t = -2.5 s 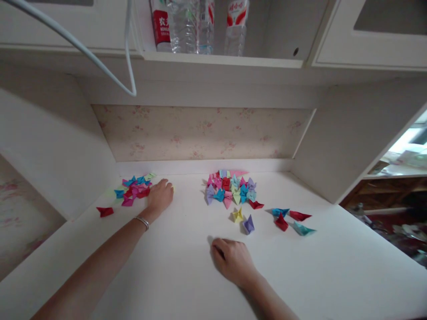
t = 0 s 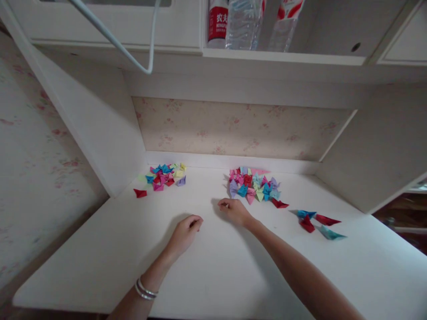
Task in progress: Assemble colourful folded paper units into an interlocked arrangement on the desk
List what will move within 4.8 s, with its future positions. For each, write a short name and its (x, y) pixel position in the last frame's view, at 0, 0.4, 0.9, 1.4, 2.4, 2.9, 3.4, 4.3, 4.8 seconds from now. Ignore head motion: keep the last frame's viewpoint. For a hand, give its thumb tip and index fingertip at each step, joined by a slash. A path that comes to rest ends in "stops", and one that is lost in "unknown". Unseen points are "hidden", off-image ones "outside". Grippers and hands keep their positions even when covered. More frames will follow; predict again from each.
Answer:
bunch of pink, blue and lavender paper cranes: (241, 189) (241, 189) (243, 183) (240, 185) (162, 172) stops
magenta paper crane: hidden hidden hidden (223, 175) (223, 175) (220, 176) (194, 174) (139, 170) (139, 170)
bunch of red, blue and teal paper cranes: (316, 222) (316, 222) (316, 222) (316, 222) (316, 222) (316, 222) (316, 222) (316, 222) (308, 216)
left hand: (200, 220)/(203, 223) (244, 206)/(240, 190) (260, 199)/(254, 181) (250, 194)/(244, 188) (217, 184)/(218, 177) (219, 174)/(222, 173) (170, 167)/(172, 166) (200, 214)/(185, 219) (201, 214)/(187, 220)
right hand: (223, 206)/(218, 206) (241, 218)/(238, 221) (240, 221)/(235, 222) (240, 221)/(234, 222) (238, 219)/(233, 221) (238, 218)/(233, 220) (239, 217)/(233, 220) (272, 217)/(278, 201) (290, 210)/(299, 200)

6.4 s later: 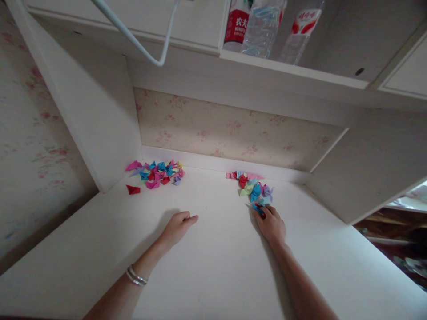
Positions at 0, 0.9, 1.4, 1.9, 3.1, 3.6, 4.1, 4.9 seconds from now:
bunch of red, blue and teal paper cranes: (260, 212) (251, 221) (247, 225) (246, 224) (246, 223) (246, 223) (246, 223) (249, 221)
right hand: (256, 212)/(259, 209) (247, 224)/(249, 218) (245, 227)/(243, 220) (246, 227)/(244, 218) (246, 228)/(244, 218) (246, 228)/(245, 218) (247, 229)/(242, 222) (249, 224)/(247, 219)

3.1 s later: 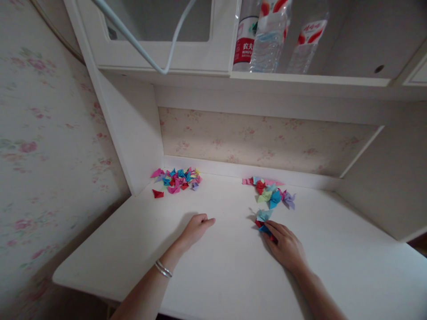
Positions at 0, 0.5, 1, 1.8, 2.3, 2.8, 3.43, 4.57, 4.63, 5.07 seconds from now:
bunch of red, blue and teal paper cranes: (266, 229) (266, 230) (265, 230) (269, 228) (257, 214) (192, 175) (190, 182) stops
left hand: (215, 220)/(204, 226) (215, 219)/(204, 226) (215, 220)/(204, 226) (215, 220)/(204, 226) (215, 221)/(207, 228) (214, 219)/(206, 225) (216, 216)/(205, 224) (273, 222)/(270, 233) (273, 223)/(270, 234) (261, 215)/(258, 224)
right hand: (265, 234)/(263, 224) (266, 234)/(264, 224) (267, 235)/(261, 228) (269, 230)/(266, 226) (253, 205)/(254, 205) (191, 170)/(195, 166) unknown

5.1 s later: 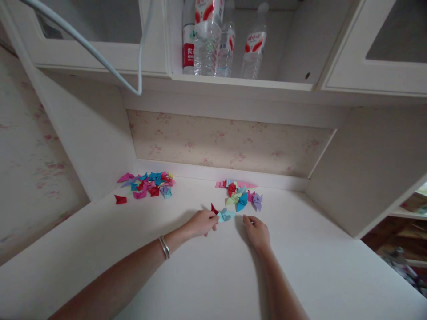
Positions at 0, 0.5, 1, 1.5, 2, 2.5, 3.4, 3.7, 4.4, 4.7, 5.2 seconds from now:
red and light blue paper cranes: (220, 213) (147, 179) (147, 176) (147, 176) (147, 176) (147, 176) hidden hidden hidden hidden hidden
bunch of green, blue and purple paper cranes: (243, 199) (243, 199) (243, 199) (231, 194) (221, 190) (213, 186) (165, 182) stops
red paper crane: (232, 188) (232, 188) (232, 188) (232, 188) (216, 186) (216, 186) (216, 186) (216, 186) (216, 186) (217, 187) (157, 165)
left hand: (218, 218)/(217, 227) (163, 184)/(161, 184) (174, 214)/(177, 219) (174, 214)/(177, 220) (175, 218)/(177, 220) (175, 219)/(178, 221) (174, 219)/(176, 224) (174, 221)/(177, 225) (222, 192)/(221, 188) (217, 190)/(216, 186) (165, 168)/(163, 163)
right hand: (246, 216)/(244, 221) (243, 217)/(241, 223) (240, 212)/(251, 199) (226, 202)/(233, 186) (219, 194)/(218, 185) (212, 186)/(211, 180) (169, 183)/(171, 178) (208, 200)/(206, 207) (227, 215)/(227, 227) (227, 217)/(226, 228) (219, 224)/(221, 234)

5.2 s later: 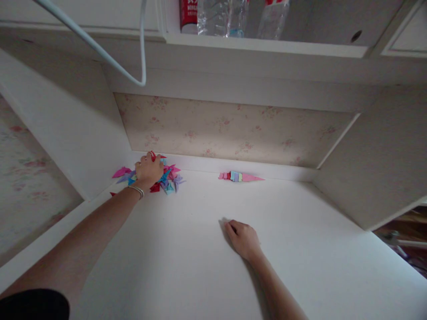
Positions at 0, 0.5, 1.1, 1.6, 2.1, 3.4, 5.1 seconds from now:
red paper crane: (154, 157) (144, 168) (144, 168) (144, 168) (144, 168) (144, 168) hidden
stack of coloured paper triangles: (236, 177) (236, 177) (235, 176) (233, 173) (225, 174) (154, 171) (152, 172)
light blue paper triangle: hidden hidden hidden hidden hidden (127, 181) (136, 152)
left hand: (164, 163)/(161, 156) (231, 184)/(232, 178) (241, 180)/(249, 182) (233, 180)/(239, 179) (219, 181)/(226, 178) (170, 168)/(176, 160) (130, 155)/(129, 159)

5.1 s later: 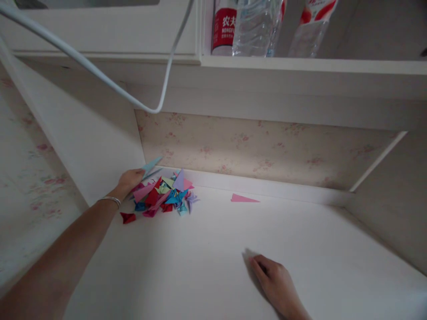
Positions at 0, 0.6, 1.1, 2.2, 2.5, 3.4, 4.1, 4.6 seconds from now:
light blue paper triangle: (150, 166) (140, 196) stops
pink paper triangle: (242, 198) (242, 198) (242, 198) (217, 257) (183, 240) (152, 227) stops
left hand: (144, 171)/(143, 174) (136, 195)/(132, 194) (203, 192)/(202, 197) (203, 255)/(216, 247) (168, 240)/(182, 228) (190, 259)/(193, 248) (208, 283)/(205, 283) (210, 280)/(208, 282)
right hand: (252, 258)/(251, 270) (252, 259)/(251, 270) (253, 258)/(252, 269) (254, 261)/(253, 267) (255, 268)/(257, 274) (253, 265)/(255, 270) (205, 289)/(202, 293) (206, 286)/(202, 290)

